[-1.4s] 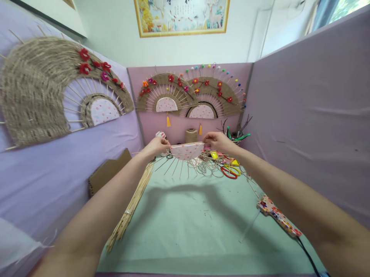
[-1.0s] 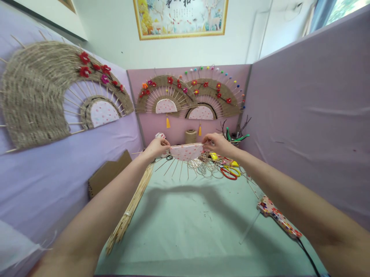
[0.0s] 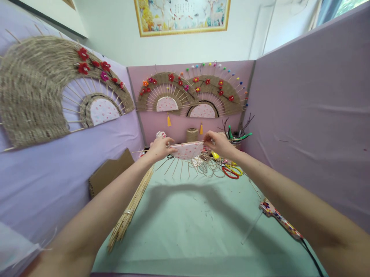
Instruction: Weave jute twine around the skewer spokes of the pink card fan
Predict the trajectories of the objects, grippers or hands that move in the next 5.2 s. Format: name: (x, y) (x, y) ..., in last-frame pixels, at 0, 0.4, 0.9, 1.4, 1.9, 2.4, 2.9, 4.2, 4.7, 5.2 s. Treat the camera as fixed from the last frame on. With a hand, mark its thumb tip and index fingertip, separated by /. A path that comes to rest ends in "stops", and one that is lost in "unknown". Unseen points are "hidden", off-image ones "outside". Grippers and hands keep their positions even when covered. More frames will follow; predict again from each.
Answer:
pink card fan with skewer spokes: (188, 150) (188, 150) (192, 150) (199, 160) (199, 159) (197, 158) (193, 159) (185, 157) (187, 157) (200, 163)
left hand: (177, 150)/(174, 143) (177, 149)/(174, 149) (181, 148)/(178, 148) (188, 157)/(186, 157) (187, 156)/(189, 148) (186, 156)/(188, 144) (185, 156)/(185, 140) (181, 155)/(183, 138) (180, 157)/(179, 135) (183, 161)/(183, 156)
right hand: (205, 144)/(204, 142) (208, 144)/(207, 146) (220, 162)/(214, 168) (212, 152)/(211, 151) (214, 151)/(210, 141) (206, 155)/(206, 145) (199, 156)/(197, 148) (184, 159)/(184, 151) (183, 159)/(180, 150) (222, 155)/(223, 148)

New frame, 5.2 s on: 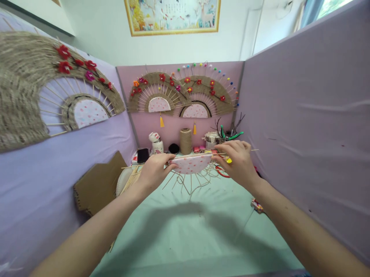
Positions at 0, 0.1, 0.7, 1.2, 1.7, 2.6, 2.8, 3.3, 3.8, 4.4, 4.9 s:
pink card fan with skewer spokes: (191, 164) (192, 166) (192, 175) (193, 181) (195, 188) (197, 193) (199, 191) (194, 190) (194, 190) (196, 191) (198, 190)
left hand: (175, 163)/(175, 157) (175, 166)/(175, 161) (176, 175)/(175, 172) (173, 182)/(173, 177) (177, 190)/(176, 186) (180, 194)/(181, 191) (178, 194)/(178, 189) (181, 197)/(178, 185) (211, 218)/(216, 202) (201, 215)/(208, 204) (191, 213)/(196, 201)
right hand: (213, 155)/(214, 148) (213, 161)/(212, 154) (214, 169)/(211, 169) (215, 178)/(216, 174) (219, 190)/(215, 189) (226, 198)/(214, 196) (221, 198)/(219, 185) (217, 191)/(216, 188) (217, 191)/(215, 190) (219, 192)/(217, 191) (219, 192)/(218, 190)

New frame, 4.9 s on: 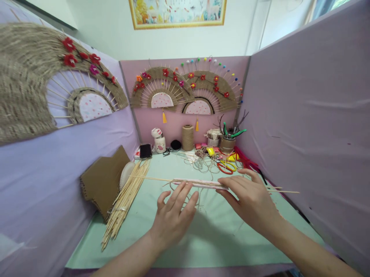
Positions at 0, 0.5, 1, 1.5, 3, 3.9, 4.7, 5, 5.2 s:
pink card fan with skewer spokes: (199, 184) (201, 180) (201, 188) (198, 189) (187, 171) (186, 175) stops
left hand: (192, 205)/(197, 195) (172, 199)/(171, 186) (184, 191)/(184, 184) (184, 193)/(184, 189) (176, 178)/(183, 179) (176, 179)/(176, 176) stops
right hand: (220, 186)/(219, 184) (223, 182)/(223, 180) (222, 190)/(219, 181) (220, 199)/(217, 183) (198, 171)/(198, 170) (188, 179)/(189, 173) (186, 180)/(188, 174) (185, 182)/(187, 174) (184, 183)/(187, 175)

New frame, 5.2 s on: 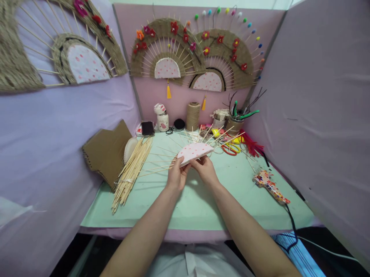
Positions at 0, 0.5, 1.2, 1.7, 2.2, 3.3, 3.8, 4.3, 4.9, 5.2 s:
pink card fan with skewer spokes: (195, 152) (196, 153) (196, 153) (194, 153) (198, 151) (199, 152) (194, 154) (190, 152) (183, 151) (184, 155)
left hand: (184, 156)/(182, 153) (184, 156)/(182, 152) (186, 157)/(184, 152) (184, 156)/(181, 152) (192, 157)/(184, 148) (183, 154)/(185, 151) (183, 158)/(185, 155) (180, 157)/(179, 152) (173, 154)/(174, 151) (175, 156)/(177, 152)
right hand: (190, 159)/(193, 152) (186, 163)/(190, 153) (183, 166)/(186, 155) (201, 152)/(196, 152) (205, 151)/(206, 151) (204, 152)/(203, 153) (197, 154)/(196, 154) (205, 151)/(204, 145) (197, 155)/(201, 166) (190, 166)/(191, 153)

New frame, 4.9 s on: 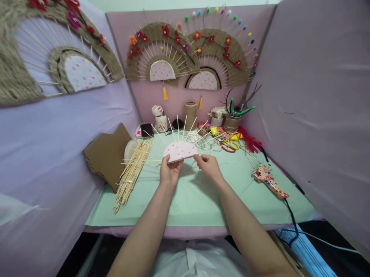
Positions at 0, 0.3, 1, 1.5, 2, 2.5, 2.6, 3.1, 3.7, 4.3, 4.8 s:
pink card fan with skewer spokes: (180, 151) (181, 154) (181, 157) (181, 156) (178, 154) (182, 152) (188, 154) (203, 145) (179, 143) (172, 172) (165, 177)
loose jute twine strand: (207, 143) (207, 143) (207, 143) (207, 143) (207, 143) (207, 143) (207, 143) (184, 156) (204, 146) (206, 147) (202, 154)
left hand: (171, 154)/(172, 151) (173, 156)/(175, 152) (181, 157)/(182, 155) (179, 157)/(179, 154) (172, 156)/(171, 154) (177, 154)/(177, 151) (182, 156)/(182, 152) (191, 161)/(191, 161) (167, 137)/(172, 135) (177, 153)/(179, 154) (172, 158)/(175, 153)
right hand: (194, 154)/(198, 164) (187, 165)/(187, 152) (185, 168)/(183, 154) (188, 164)/(185, 155) (205, 154)/(203, 148) (194, 156)/(191, 161) (194, 156)/(193, 156) (208, 150)/(210, 148) (189, 164)/(189, 154) (189, 161)/(192, 147) (199, 166)/(194, 168)

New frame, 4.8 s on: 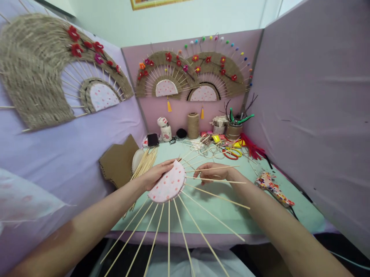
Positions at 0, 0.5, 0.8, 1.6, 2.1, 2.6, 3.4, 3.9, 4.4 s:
pink card fan with skewer spokes: (169, 183) (170, 190) (169, 171) (180, 173) (183, 178) (182, 179) (174, 142) (164, 128) (151, 140)
loose jute twine strand: (202, 162) (205, 142) (210, 147) (210, 149) (194, 151) (191, 152) (183, 162) (196, 147) (197, 149)
left hand: (175, 165)/(178, 160) (178, 172)/(180, 169) (168, 158)/(166, 152) (170, 161)/(166, 155) (173, 164)/(165, 157) (174, 166)/(167, 158) (170, 135)/(165, 123) (156, 125)/(146, 117) (138, 127)/(131, 120)
right hand: (200, 173)/(196, 174) (205, 138)/(204, 136) (212, 142)/(212, 141) (215, 142)/(217, 143) (171, 156)/(163, 156) (170, 158)/(170, 161) (178, 134)/(170, 133) (191, 147)/(195, 139) (193, 151)/(188, 152)

